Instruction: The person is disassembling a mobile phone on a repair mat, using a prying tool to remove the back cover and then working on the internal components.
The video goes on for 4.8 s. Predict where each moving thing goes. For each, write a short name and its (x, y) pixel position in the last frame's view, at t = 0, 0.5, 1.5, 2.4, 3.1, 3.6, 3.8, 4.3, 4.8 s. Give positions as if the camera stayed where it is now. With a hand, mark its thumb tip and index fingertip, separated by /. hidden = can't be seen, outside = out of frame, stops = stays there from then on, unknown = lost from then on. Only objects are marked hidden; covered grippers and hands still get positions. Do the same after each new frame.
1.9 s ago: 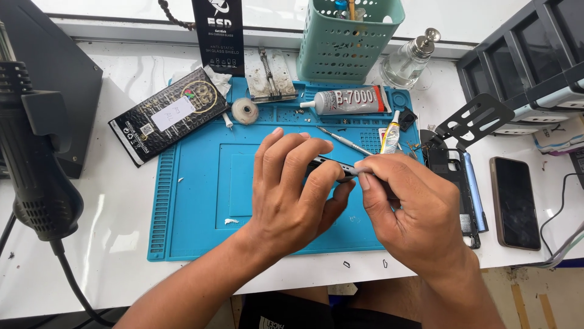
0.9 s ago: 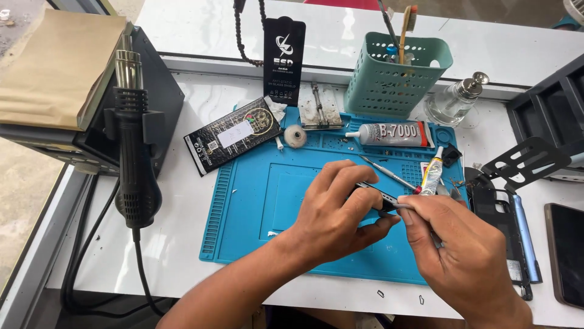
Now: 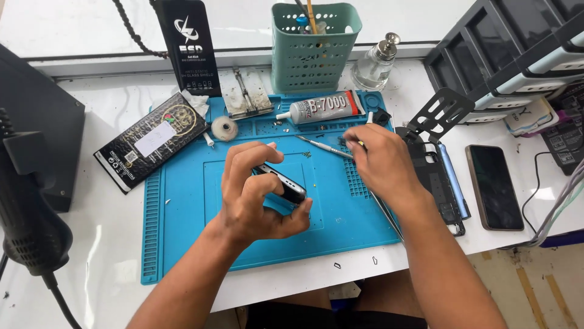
blue smartphone body: (283, 183) (276, 173) (297, 182) (336, 155) (283, 166) (278, 170) (276, 176) (281, 181) (280, 180)
phone back cover, glossy blue with gray inside: hidden hidden hidden (338, 148) (285, 158) (283, 159) (289, 166) (298, 168) (298, 169)
small gray SIM tray: (345, 140) (332, 132) stops
left hand: (308, 197)/(277, 186) (302, 191)/(271, 182) (315, 207)/(300, 180) (299, 181)/(271, 126) (281, 193)/(289, 177) (279, 199)/(280, 184) (283, 203)/(290, 182) (288, 206)/(303, 154) (286, 204)/(305, 155)
right hand: (351, 144)/(345, 138) (321, 183)/(310, 160) (309, 193)/(290, 169) (382, 192)/(392, 147) (305, 209)/(305, 178) (293, 222)/(316, 172) (291, 232)/(307, 180) stops

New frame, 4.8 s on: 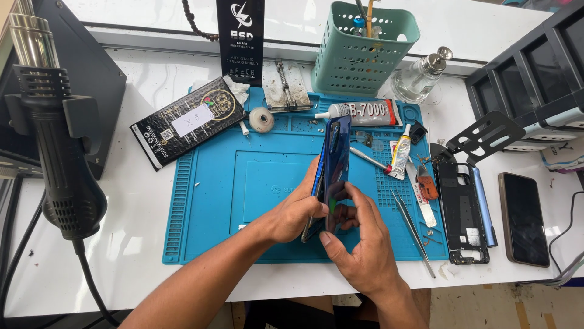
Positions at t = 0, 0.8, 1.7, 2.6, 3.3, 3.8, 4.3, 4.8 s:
blue smartphone body: (318, 183) (321, 185) (322, 186) (318, 191) (328, 189) (325, 187) (323, 191) (331, 182)
phone back cover, glossy blue with gray inside: (337, 174) (342, 176) (344, 178) (340, 177) (344, 179) (346, 179) (348, 182) (401, 192)
left hand: (324, 209)/(346, 161) (325, 209)/(348, 162) (324, 212)/(348, 163) (321, 205)/(342, 186) (337, 208)/(359, 161) (334, 201)/(351, 165) (332, 202)/(352, 183) (326, 190)/(353, 182)
right hand: (324, 233)/(346, 186) (333, 235)/(352, 187) (339, 237)/(356, 188) (337, 233)/(355, 186) (325, 217)/(362, 156) (328, 213)/(366, 146) (331, 215)/(368, 149) (394, 217)/(404, 163)

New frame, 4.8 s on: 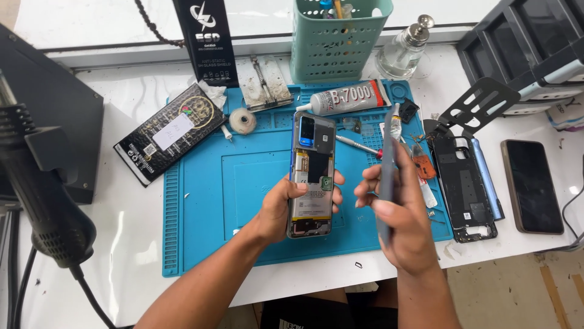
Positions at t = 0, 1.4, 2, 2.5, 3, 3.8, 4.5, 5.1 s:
blue smartphone body: (312, 175) (326, 177) (311, 174) (311, 171) (323, 201) (328, 197) (330, 198) (327, 203)
phone back cover, glossy blue with gray inside: (389, 175) (156, 222) stops
left hand: (306, 185)/(337, 172) (320, 195)/(350, 170) (299, 169)/(336, 175) (289, 171)/(337, 163) (299, 165)/(311, 142) (302, 167)/(310, 152) (301, 168)/(311, 151) (316, 240)/(312, 159)
right hand: (379, 204)/(387, 145) (161, 260)/(165, 216) (303, 227)/(313, 194) (301, 225)/(326, 170) (341, 247)/(347, 181) (349, 240)/(345, 192) (347, 240)/(345, 193) (345, 240)/(347, 184)

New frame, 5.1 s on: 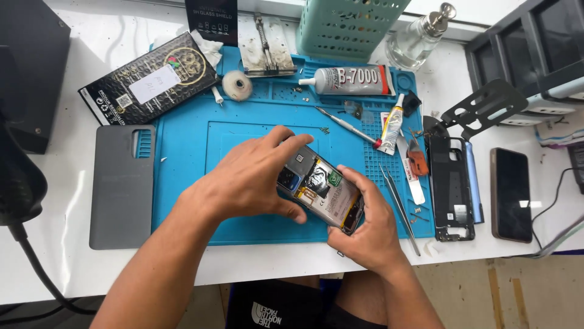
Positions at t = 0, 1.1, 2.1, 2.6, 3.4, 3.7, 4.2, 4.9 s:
blue smartphone body: (319, 186) (354, 178) (346, 179) (315, 196) (305, 189) (308, 192) stops
left hand: (303, 222)/(310, 136) (323, 214)/(327, 118) (320, 193)/(320, 120) (301, 214)/(300, 159) (287, 221)/(294, 159) (287, 221)/(296, 158) (281, 216)/(292, 163) (293, 213)/(291, 165)
right hand: (332, 226)/(343, 168) (375, 226)/(351, 180) (388, 201)/(342, 184) (332, 231)/(326, 180) (317, 222)/(315, 176) (315, 222)/(319, 177) (316, 219)/(319, 182) (317, 218)/(324, 182)

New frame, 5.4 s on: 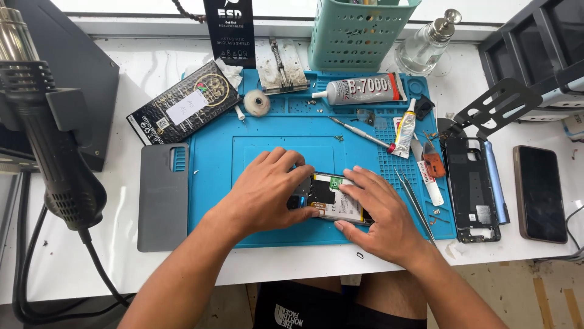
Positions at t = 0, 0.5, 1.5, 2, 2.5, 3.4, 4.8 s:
blue smartphone body: (327, 196) (326, 196) (312, 202) stops
silver screwdriver with red cap: (363, 134) (363, 134) (378, 142) (346, 182) (338, 178) (321, 185) hidden
left hand: (314, 214)/(310, 174) (321, 212)/(319, 184) (309, 207)/(287, 179) (290, 171)/(268, 179) (293, 172)/(272, 177) stops
right hand: (337, 222)/(340, 188) (334, 223)/(341, 187) (392, 157)/(391, 151) (353, 178)/(348, 180) (343, 171)/(341, 174) (319, 178)/(329, 179) (302, 164)/(313, 157)

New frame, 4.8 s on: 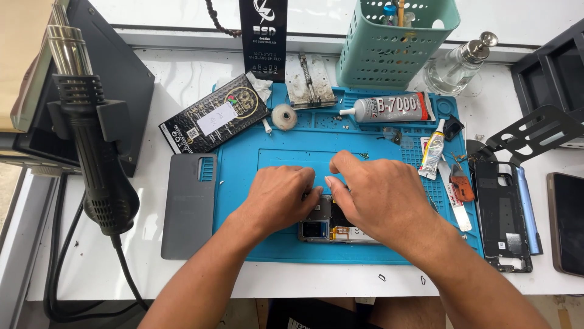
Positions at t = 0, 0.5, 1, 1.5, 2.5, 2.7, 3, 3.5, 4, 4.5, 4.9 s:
left hand: (318, 189)/(300, 194) (319, 190)/(298, 193) (318, 191)/(297, 194) (318, 189)/(296, 194) (318, 191)/(298, 194) (318, 190)/(298, 194) (318, 190)/(300, 195) (311, 200)/(315, 194) (313, 202)/(310, 197) (315, 206)/(315, 200) (316, 206)/(314, 203)
right hand: (331, 182)/(342, 175) (336, 185)/(343, 181) (336, 189)/(335, 174) (340, 190)/(342, 177) (331, 192)/(340, 176) (338, 194)/(337, 177) (333, 196)/(338, 176) (339, 199)/(331, 177) (327, 196)/(336, 164) (336, 191)/(341, 162) (336, 194)/(341, 170)

